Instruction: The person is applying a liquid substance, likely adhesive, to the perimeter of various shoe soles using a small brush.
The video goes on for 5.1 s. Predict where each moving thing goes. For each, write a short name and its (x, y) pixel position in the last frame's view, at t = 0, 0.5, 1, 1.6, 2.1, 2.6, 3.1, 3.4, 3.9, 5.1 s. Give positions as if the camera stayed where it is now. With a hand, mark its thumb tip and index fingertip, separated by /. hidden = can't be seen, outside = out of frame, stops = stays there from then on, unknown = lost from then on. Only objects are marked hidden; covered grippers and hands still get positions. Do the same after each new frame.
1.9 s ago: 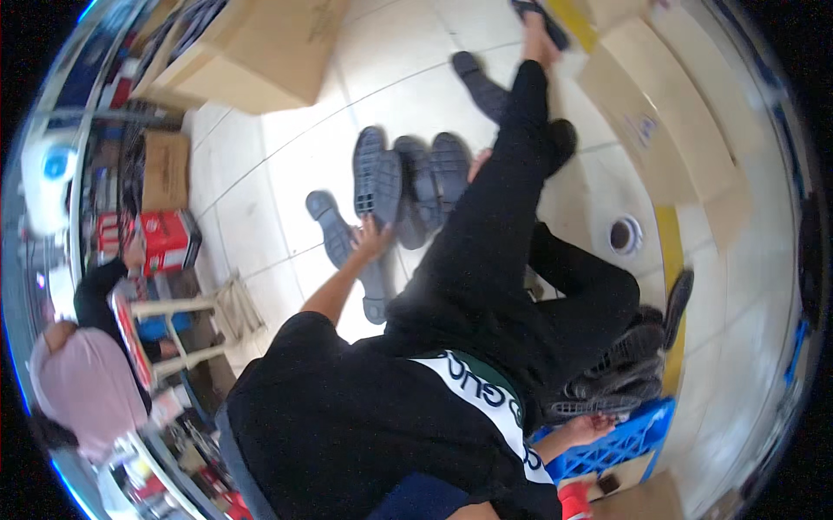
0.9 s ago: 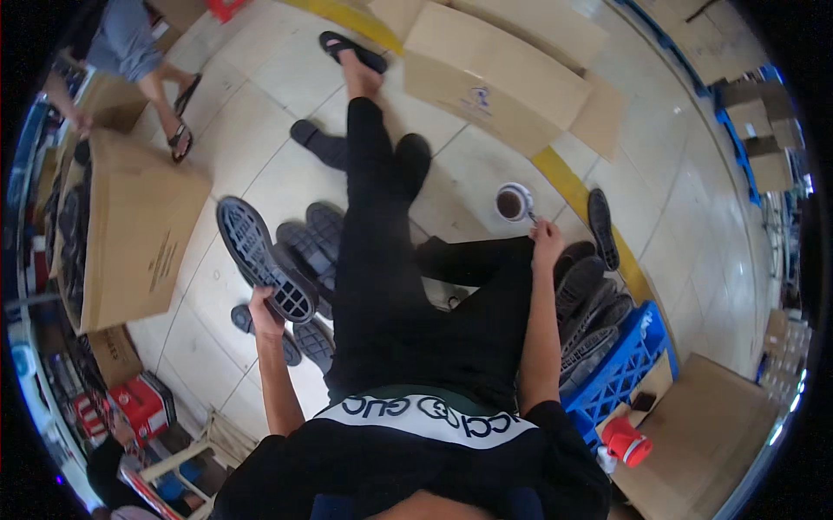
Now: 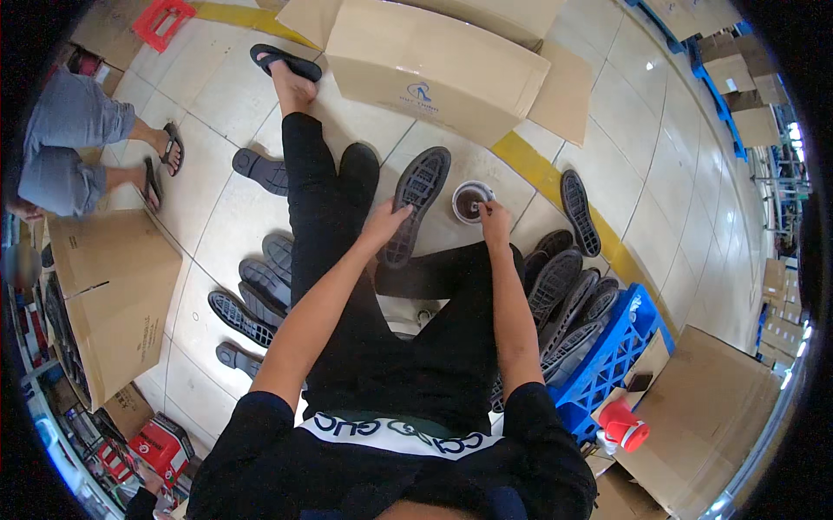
dark rubber shoe sole: (415, 205) (407, 204) (412, 203) (412, 199) (407, 200) (383, 219) (417, 247) (414, 246) (409, 244) (388, 228)
small glue brush: (478, 205) (489, 201) (502, 212) (503, 211) (529, 190) (514, 196) (478, 209) (471, 188) (426, 208) (413, 163)
left hand: (409, 207)/(408, 206) (406, 204)/(403, 205) (406, 203)/(405, 204) (410, 202)/(411, 200) (401, 204)/(420, 210) (349, 226)/(401, 233) (383, 259)/(427, 258) unknown
right hand: (479, 203)/(484, 205) (495, 202)/(497, 206) (509, 210)/(511, 215) (512, 209)/(513, 214) (533, 198)/(525, 189) (483, 186)/(471, 181) (503, 225)/(483, 229) (493, 201)/(472, 209) (450, 217)/(452, 223) (435, 190)/(435, 174)

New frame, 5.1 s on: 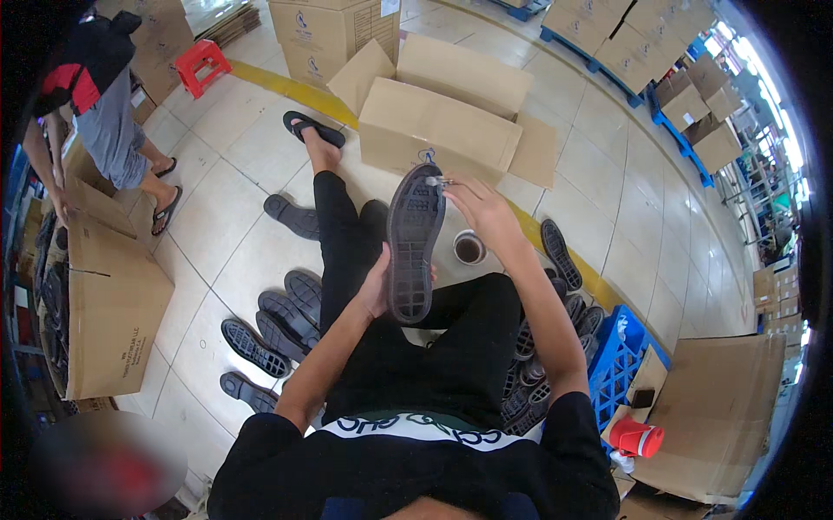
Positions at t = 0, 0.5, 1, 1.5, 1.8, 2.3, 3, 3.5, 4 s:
dark rubber shoe sole: (414, 243) (416, 244) (418, 246) (410, 239) (398, 232) (397, 234) (395, 231) (391, 232) (398, 237)
small glue brush: (440, 182) (424, 178) (442, 184) (424, 264) (420, 295) (399, 243) (409, 301) (404, 269) (400, 242)
left hand: (383, 241)/(426, 253) (384, 242)/(428, 251) (392, 244)/(429, 255) (384, 241)/(417, 247) (373, 237)/(413, 241) stops
right hand: (453, 200)/(454, 189) (447, 199)/(435, 188) (448, 198)/(452, 190) (429, 270)/(437, 262) (428, 305)/(433, 296) (410, 252)/(411, 242) (429, 315)/(420, 304) (423, 288)/(414, 277) (414, 263)/(413, 254)

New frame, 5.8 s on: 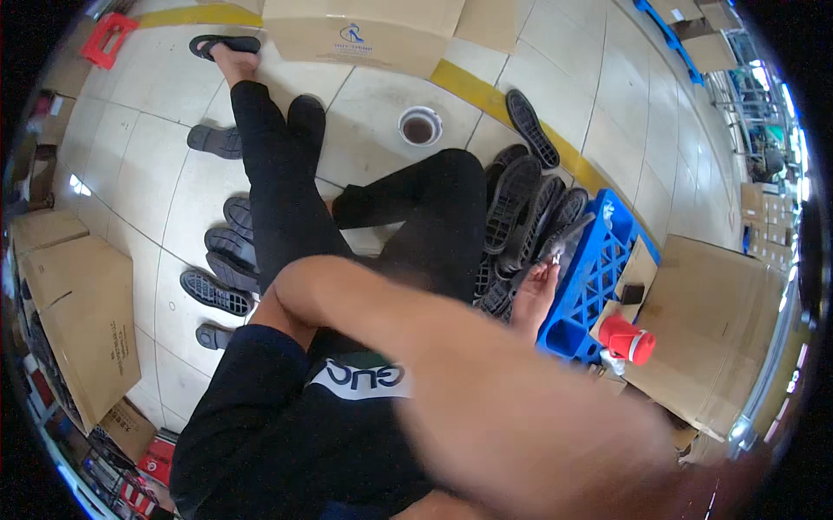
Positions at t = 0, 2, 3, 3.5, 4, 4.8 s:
dark rubber shoe sole: (233, 272) (214, 293) (314, 131) stops
small glue brush: (554, 260) hidden (408, 131) (438, 131) (447, 133) (447, 132)
left hand: (540, 333)/(575, 327) (254, 268)/(254, 273) (323, 133)/(326, 132) (332, 137)/(333, 131) (324, 133)/(327, 128) (327, 135)/(338, 128)
right hand: (551, 267)/(546, 256) (476, 172)/(471, 165) (412, 128)/(416, 129) (446, 128)/(448, 135) (452, 129)/(455, 135) (452, 128)/(456, 135)

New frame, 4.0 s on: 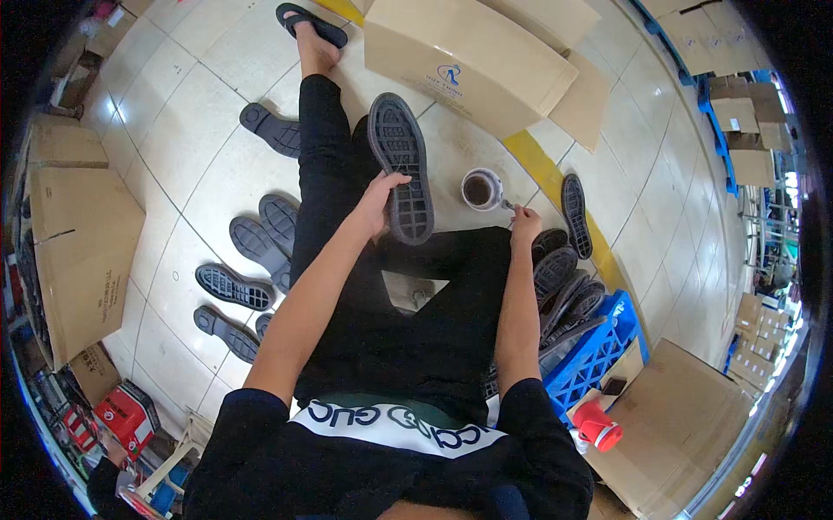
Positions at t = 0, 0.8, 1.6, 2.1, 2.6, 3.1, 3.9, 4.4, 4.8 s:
dark rubber shoe sole: (402, 169) (405, 171) (437, 192) (451, 204) (448, 207) (428, 178) (439, 194) stops
small glue brush: (509, 205) (509, 205) (519, 178) (494, 148) (467, 166) (421, 254) (455, 124) (472, 113) (469, 159)
left hand: (407, 177)/(409, 170) (409, 180)/(420, 175) (422, 181)/(453, 201) (436, 201)/(462, 209) (425, 187)/(464, 212) (398, 166)/(450, 181) (410, 174)/(461, 195) (416, 177)/(463, 203) (420, 182)/(458, 201)
right hand: (515, 203)/(515, 209) (516, 203)/(516, 209) (535, 192)/(524, 189) (515, 156)/(501, 159) (486, 167)/(481, 173) (437, 259)/(441, 256) (475, 155)/(471, 140) (487, 142)/(485, 129) (468, 172)/(478, 164)

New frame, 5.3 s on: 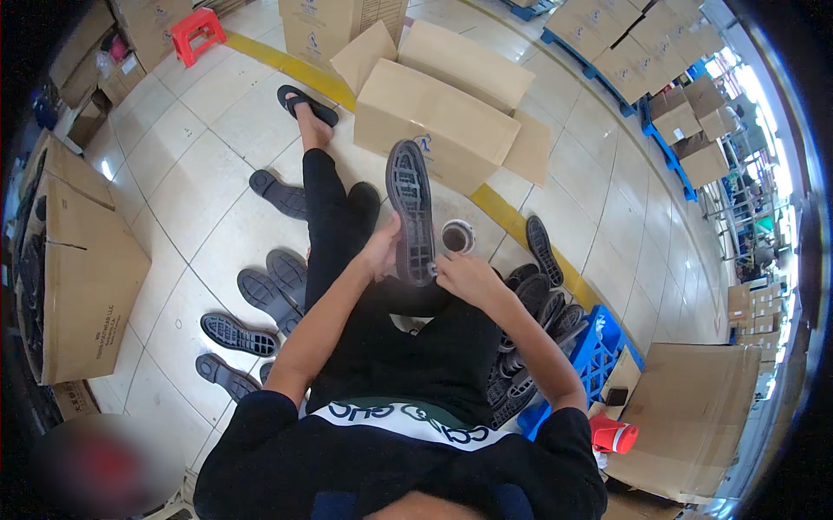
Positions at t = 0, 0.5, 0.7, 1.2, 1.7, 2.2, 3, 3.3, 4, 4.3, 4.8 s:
dark rubber shoe sole: (411, 213) (411, 213) (413, 215) (404, 208) (406, 207) (408, 213) (529, 279) (552, 314) stops
small glue brush: (433, 268) (422, 220) (415, 216) (415, 264) (419, 258) (423, 241) (551, 354) (552, 388) (505, 312) (495, 290) (500, 288)
black flip-flop: (363, 209) (363, 209) (363, 209) (363, 209) (363, 209) (363, 209) (363, 209) (363, 209) (365, 221) (404, 211) (404, 211)
left hand: (397, 209)/(426, 214) (393, 210)/(422, 218) (394, 212)/(421, 222) (383, 202)/(421, 209) (386, 203)/(422, 211) (386, 209)/(420, 218) (509, 260)/(515, 279) (542, 300)/(537, 316) (360, 230)/(330, 227) (406, 238)/(396, 242) (316, 126)/(321, 125)
right hand: (440, 274)/(444, 266) (431, 231)/(434, 224) (428, 235)/(426, 224) (436, 283)/(428, 271) (436, 280)/(429, 269) (433, 267)/(428, 253) (549, 368)/(547, 364) (553, 400)/(551, 398) (507, 318)/(501, 317) (508, 298)/(503, 297) (511, 293)/(508, 293)

